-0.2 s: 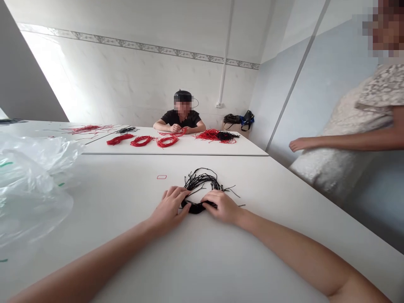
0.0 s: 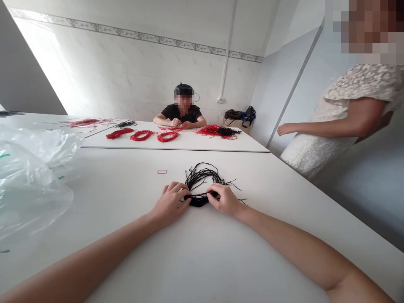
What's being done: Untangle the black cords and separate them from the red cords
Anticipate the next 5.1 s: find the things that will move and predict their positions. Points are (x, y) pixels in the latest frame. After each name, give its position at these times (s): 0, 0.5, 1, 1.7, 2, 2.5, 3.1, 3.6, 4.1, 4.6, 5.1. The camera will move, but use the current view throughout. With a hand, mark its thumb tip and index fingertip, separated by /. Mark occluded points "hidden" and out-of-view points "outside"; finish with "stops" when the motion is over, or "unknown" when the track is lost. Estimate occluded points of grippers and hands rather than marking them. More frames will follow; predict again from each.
left hand: (190, 198)/(192, 198) (186, 196)/(186, 190) (191, 199)/(195, 200) (188, 188)/(191, 187) (188, 193)/(189, 194) (186, 196)/(193, 197) (188, 193)/(188, 193) (192, 202)/(196, 203) (191, 193)/(193, 194) (189, 194)/(192, 196) (189, 193)/(188, 194)
right hand: (209, 195)/(206, 196) (208, 189)/(207, 194) (208, 188)/(206, 193) (200, 192)/(199, 193) (207, 184)/(205, 190) (205, 187)/(203, 192) (203, 190)/(202, 196) (204, 188)/(203, 194) (199, 194)/(198, 196) (205, 187)/(202, 192) (201, 192)/(199, 195)

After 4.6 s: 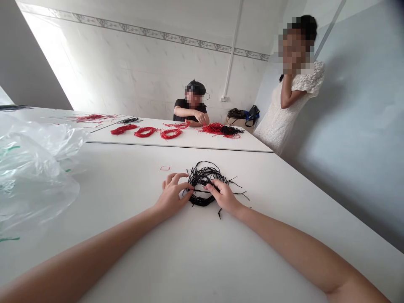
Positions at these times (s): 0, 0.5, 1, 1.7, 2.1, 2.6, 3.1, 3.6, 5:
left hand: (191, 191)/(194, 192) (192, 189)/(190, 190) (194, 199)/(197, 203) (191, 194)/(192, 195) (193, 197)/(195, 199) (193, 192)/(194, 192) (195, 197)/(198, 196) (193, 191)/(195, 193) (194, 197)/(198, 196)
right hand: (207, 184)/(204, 189) (203, 189)/(201, 192) (207, 184)/(205, 189) (206, 185)/(204, 189) (205, 187)/(204, 189) (203, 190)/(202, 190) (207, 186)/(202, 187) (207, 186)/(206, 185) (203, 193)/(201, 194)

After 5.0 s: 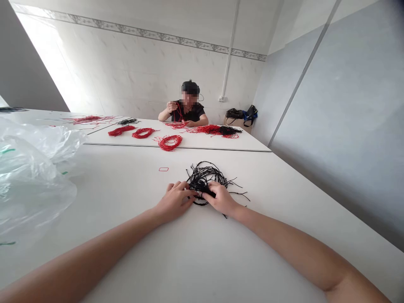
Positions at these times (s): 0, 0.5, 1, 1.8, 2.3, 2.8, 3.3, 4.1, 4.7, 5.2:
looped bundle of black cords: (206, 182) (206, 182) (205, 183) (238, 168) (211, 199) (210, 204) (206, 202) (200, 221) (206, 226) (206, 258)
bundle of red and black cords: hidden hidden hidden hidden hidden hidden hidden (229, 187) (210, 174) (214, 176)
left hand: (194, 198)/(198, 197) (194, 199)/(195, 197) (194, 194)/(194, 196) (191, 195)/(194, 194) (198, 225)/(199, 210) (198, 255)/(205, 223) (201, 222)/(197, 230) (209, 259)/(218, 254) (212, 292)/(207, 260) outside
right hand: (202, 193)/(200, 194) (205, 190)/(202, 191) (197, 201)/(198, 198) (229, 182)/(228, 171) (197, 250)/(192, 229) (195, 287)/(198, 259) (217, 212)/(235, 221) (203, 248)/(184, 218) (216, 187)/(207, 176) (216, 182)/(210, 176)

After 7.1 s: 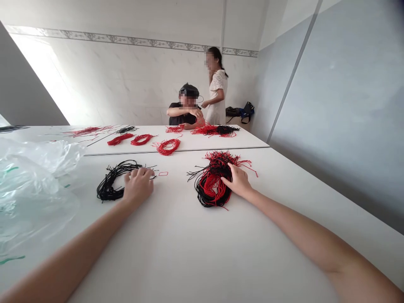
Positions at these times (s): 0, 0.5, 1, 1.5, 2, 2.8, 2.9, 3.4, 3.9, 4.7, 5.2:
looped bundle of black cords: (121, 180) (112, 185) stops
bundle of red and black cords: (216, 179) (202, 187) (206, 177) (204, 182) (205, 185) (204, 190) (203, 189) (203, 190) (203, 188) (203, 187) (207, 185)
left hand: (153, 180)/(155, 177) (198, 223)/(204, 205) (172, 191)/(183, 184) (173, 189)/(179, 184) (195, 192)/(188, 194) (193, 189)/(190, 194) (193, 189)/(190, 194) (194, 191)/(191, 194) (194, 183)/(189, 188) (141, 141)/(140, 146) (88, 126)/(83, 124)
right hand: (222, 178)/(226, 165) (216, 186)/(211, 176) (219, 183)/(213, 176) (217, 184)/(214, 184) (206, 208)/(200, 199) (220, 185)/(212, 179) (219, 186)/(212, 180) (215, 189)/(210, 182) (207, 203)/(199, 186) (206, 206)/(198, 191) (212, 197)/(205, 187)

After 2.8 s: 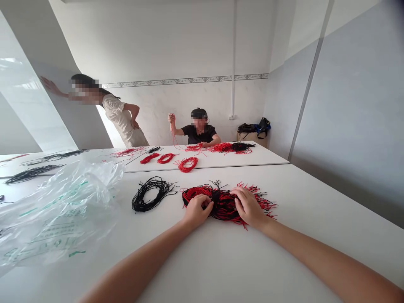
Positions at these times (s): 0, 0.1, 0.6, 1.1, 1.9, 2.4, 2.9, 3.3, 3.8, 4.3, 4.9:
bundle of red and black cords: (222, 204) (221, 203) (221, 203) (221, 201) (221, 201) (225, 199) (234, 192) (240, 191) (247, 189) (252, 196) (252, 196)
tangled clump of black cords: hidden hidden hidden hidden (187, 187) (185, 185) (189, 184) (185, 183) (143, 206) (159, 214) (177, 208)
left hand: (213, 202)/(210, 207) (212, 203)/(210, 207) (213, 204)/(210, 207) (213, 196)/(208, 201) (173, 160)/(172, 164) (142, 152)/(140, 150) (138, 154)/(148, 149) (123, 154)/(134, 145) (105, 154)/(120, 141) (140, 135)/(145, 130) (149, 148)/(148, 138)
right hand: (237, 200)/(230, 194) (236, 201)/(229, 195) (232, 203)/(227, 197) (226, 217)/(217, 200) (224, 220)/(216, 204) (231, 212)/(224, 201) (238, 202)/(233, 194) (243, 197)/(237, 188) (247, 195)/(244, 186) (198, 213)/(203, 207) (191, 202)/(197, 202)

